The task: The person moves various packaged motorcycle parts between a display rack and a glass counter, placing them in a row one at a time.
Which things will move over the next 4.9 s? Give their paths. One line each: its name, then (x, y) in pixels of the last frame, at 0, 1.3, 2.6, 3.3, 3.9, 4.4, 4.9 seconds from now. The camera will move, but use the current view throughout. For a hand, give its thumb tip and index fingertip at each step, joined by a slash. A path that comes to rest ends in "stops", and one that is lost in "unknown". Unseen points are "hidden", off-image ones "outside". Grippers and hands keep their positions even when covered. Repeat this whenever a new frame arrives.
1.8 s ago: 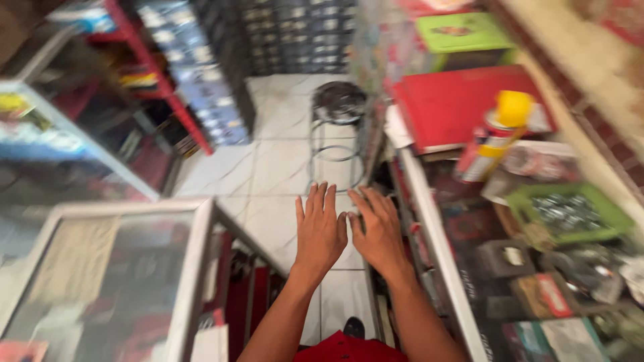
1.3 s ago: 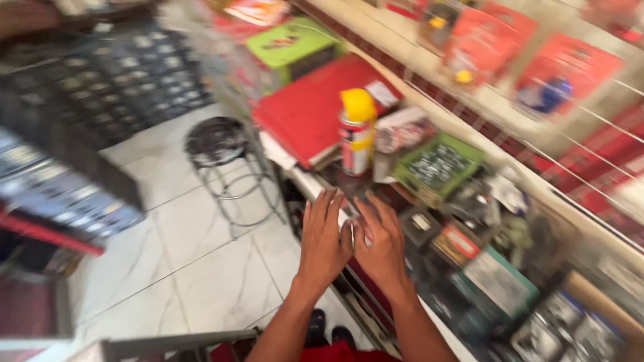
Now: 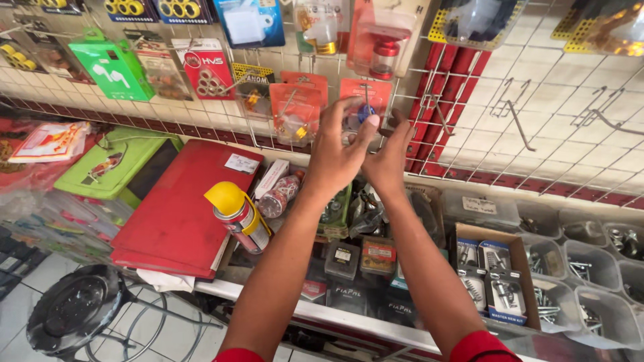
orange blister pack with blue part: (364, 111) (372, 129) (276, 250) outside outside hidden hidden
left hand: (375, 121)/(359, 99) (379, 124)/(335, 107) (277, 273)/(267, 260) outside outside outside outside
right hand: (357, 137)/(395, 111) (361, 156)/(384, 138) (294, 263)/(289, 245) outside outside outside outside

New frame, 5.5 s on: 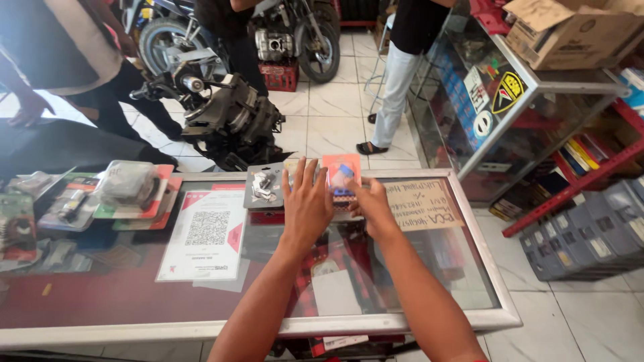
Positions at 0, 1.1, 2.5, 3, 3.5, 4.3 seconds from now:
orange blister pack with blue part: (341, 175) (335, 176) (347, 189) stops
left hand: (329, 189)/(324, 166) (329, 204)/(321, 183) outside outside unknown
right hand: (347, 179)/(354, 180) (343, 183)/(354, 188) outside outside unknown

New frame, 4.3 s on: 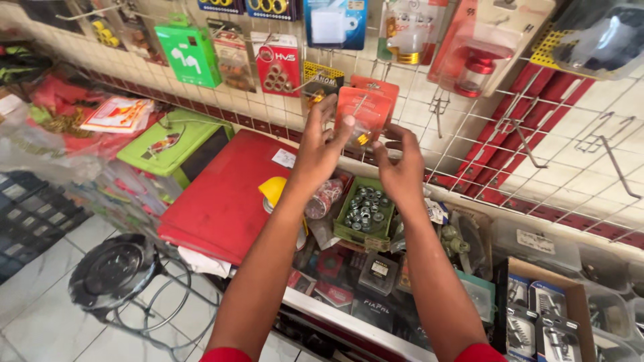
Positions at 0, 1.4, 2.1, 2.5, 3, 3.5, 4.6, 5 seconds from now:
orange blister pack with gold part: (361, 119) (345, 153) (333, 215) (302, 259) outside outside outside outside
left hand: (347, 118)/(334, 95) (346, 123)/(343, 122) (334, 233)/(327, 219) (313, 278)/(297, 266) outside outside outside outside
right hand: (377, 144)/(390, 126) (335, 182)/(368, 139) (344, 243)/(346, 210) (321, 277)/(311, 241) outside outside outside outside

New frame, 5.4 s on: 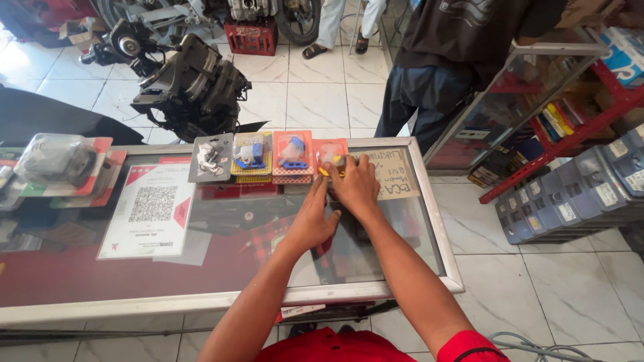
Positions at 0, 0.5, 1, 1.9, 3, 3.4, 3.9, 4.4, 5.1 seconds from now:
orange blister pack with gold part: (331, 160) (335, 164) (334, 161) (323, 170) stops
left hand: (337, 213)/(323, 176) (324, 220)/(316, 193) (335, 219)/(316, 191) (339, 214)/(333, 181) outside outside unknown
right hand: (325, 167)/(345, 159) (327, 183)/(337, 152) (326, 181)/(337, 151) (337, 184)/(348, 152) outside outside unknown

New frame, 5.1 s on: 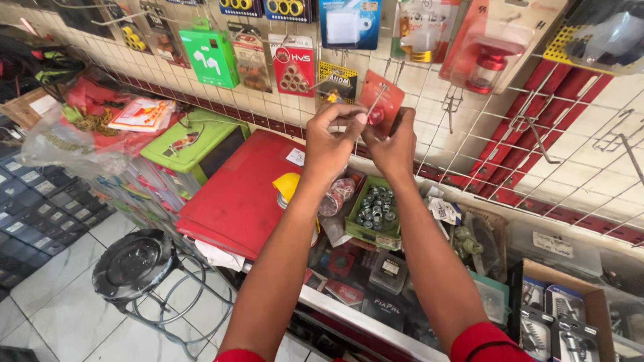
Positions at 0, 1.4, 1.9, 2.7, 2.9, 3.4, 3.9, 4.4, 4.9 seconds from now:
orange blister pack with red part: (379, 104) (313, 204) (273, 247) outside outside outside outside hidden hidden
left hand: (363, 117)/(363, 109) (322, 253)/(285, 164) (292, 283)/(241, 219) outside outside outside unknown
right hand: (363, 127)/(390, 114) (320, 229)/(324, 190) (289, 264)/(278, 222) outside outside outside outside outside outside

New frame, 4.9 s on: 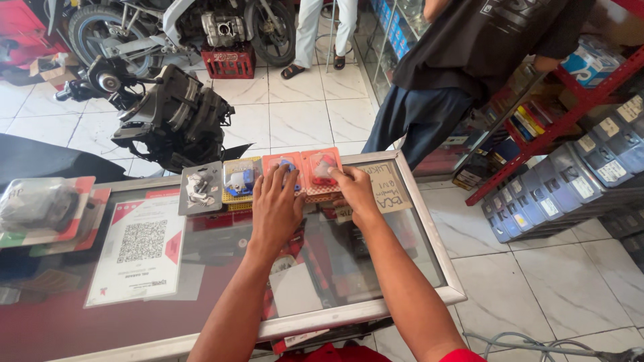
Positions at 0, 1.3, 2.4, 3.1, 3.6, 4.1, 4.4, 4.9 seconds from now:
left hand: (303, 194)/(294, 170) (354, 262)/(359, 231) outside outside unknown
right hand: (330, 169)/(330, 171) (374, 244)/(389, 224) outside unknown

